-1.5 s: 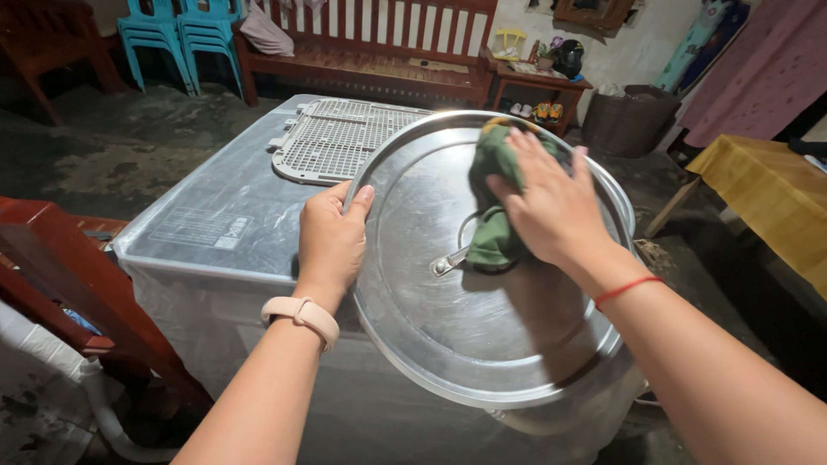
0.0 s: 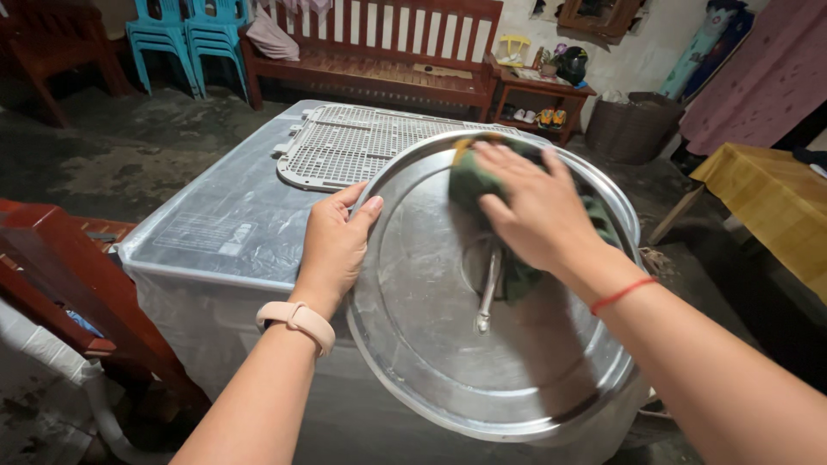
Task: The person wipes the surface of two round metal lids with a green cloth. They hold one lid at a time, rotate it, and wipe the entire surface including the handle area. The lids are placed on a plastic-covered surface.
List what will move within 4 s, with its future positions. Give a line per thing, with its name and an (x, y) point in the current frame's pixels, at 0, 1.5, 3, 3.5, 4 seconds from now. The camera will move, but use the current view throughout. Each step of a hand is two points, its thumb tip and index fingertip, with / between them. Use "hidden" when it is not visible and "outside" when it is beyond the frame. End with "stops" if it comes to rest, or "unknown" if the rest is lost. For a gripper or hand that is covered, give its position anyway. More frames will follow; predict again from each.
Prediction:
round metal lid: (494, 282) (495, 283) (495, 276) (497, 279) (508, 242)
green cloth: (517, 207) (554, 319) (509, 194) (552, 275) (651, 178)
left hand: (381, 200)/(388, 184) (380, 201)/(383, 188) (379, 199)/(382, 181) (380, 199)/(383, 186) (372, 179)/(374, 165)
right hand: (487, 199)/(477, 149) (513, 310)/(520, 240) (473, 204)/(467, 158) (519, 286)/(523, 222) (624, 178)/(632, 155)

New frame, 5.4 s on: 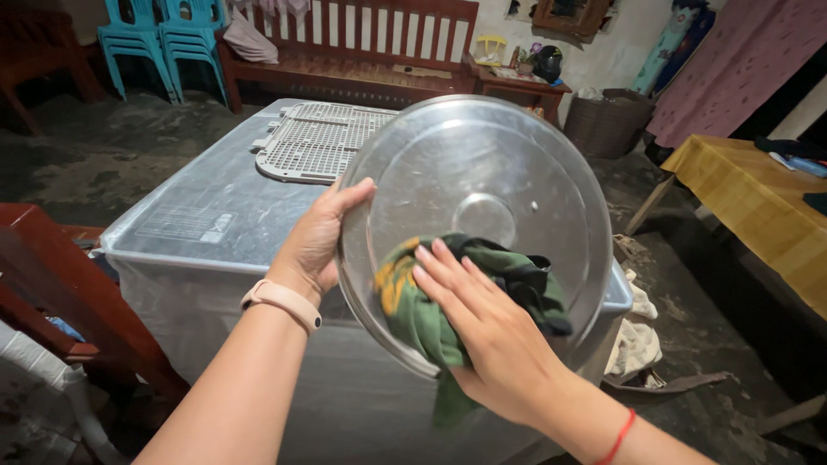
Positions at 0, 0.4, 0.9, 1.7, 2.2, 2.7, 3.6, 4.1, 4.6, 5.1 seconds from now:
round metal lid: (476, 235) (476, 253) (481, 260) (485, 270) (482, 268) (486, 268) stops
green cloth: (463, 307) (491, 185) (479, 178) (474, 202) (471, 192) (510, 191) (471, 226) (447, 198) (470, 200) (470, 200)
left hand: (366, 184)/(380, 165) (338, 164)/(397, 177) (356, 172)/(398, 182) (358, 173)/(398, 185) (355, 171)/(395, 184) (364, 177)/(393, 187) (400, 203)/(395, 189) (402, 208)/(393, 180) (392, 202)/(389, 183) (368, 187)/(378, 189)
right hand: (454, 355)/(417, 272) (434, 191)/(447, 126) (424, 171)/(445, 120) (420, 216)/(426, 153) (402, 194)/(414, 141) (452, 172)/(484, 136) (430, 249)/(428, 192) (401, 210)/(396, 170) (418, 196)/(418, 160) (423, 209)/(432, 170)

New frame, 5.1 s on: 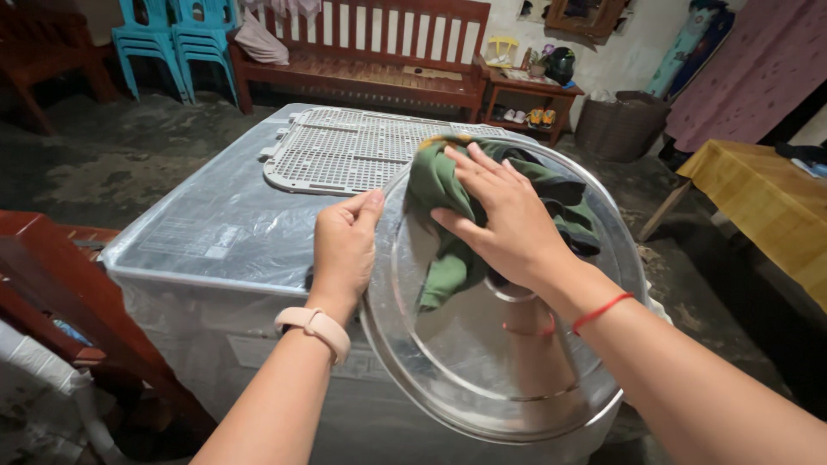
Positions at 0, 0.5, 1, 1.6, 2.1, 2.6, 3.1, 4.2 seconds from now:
green cloth: (488, 209) (472, 260) (701, 213) (522, 301) (412, 268) (432, 257) (432, 247) (450, 248)
right hand: (439, 218)/(449, 177) (490, 191)/(511, 171) (579, 193)/(579, 211) (505, 198)/(466, 199) (445, 192)/(455, 162) (410, 230)/(426, 170) (416, 220)/(415, 165) (432, 207)/(433, 167)

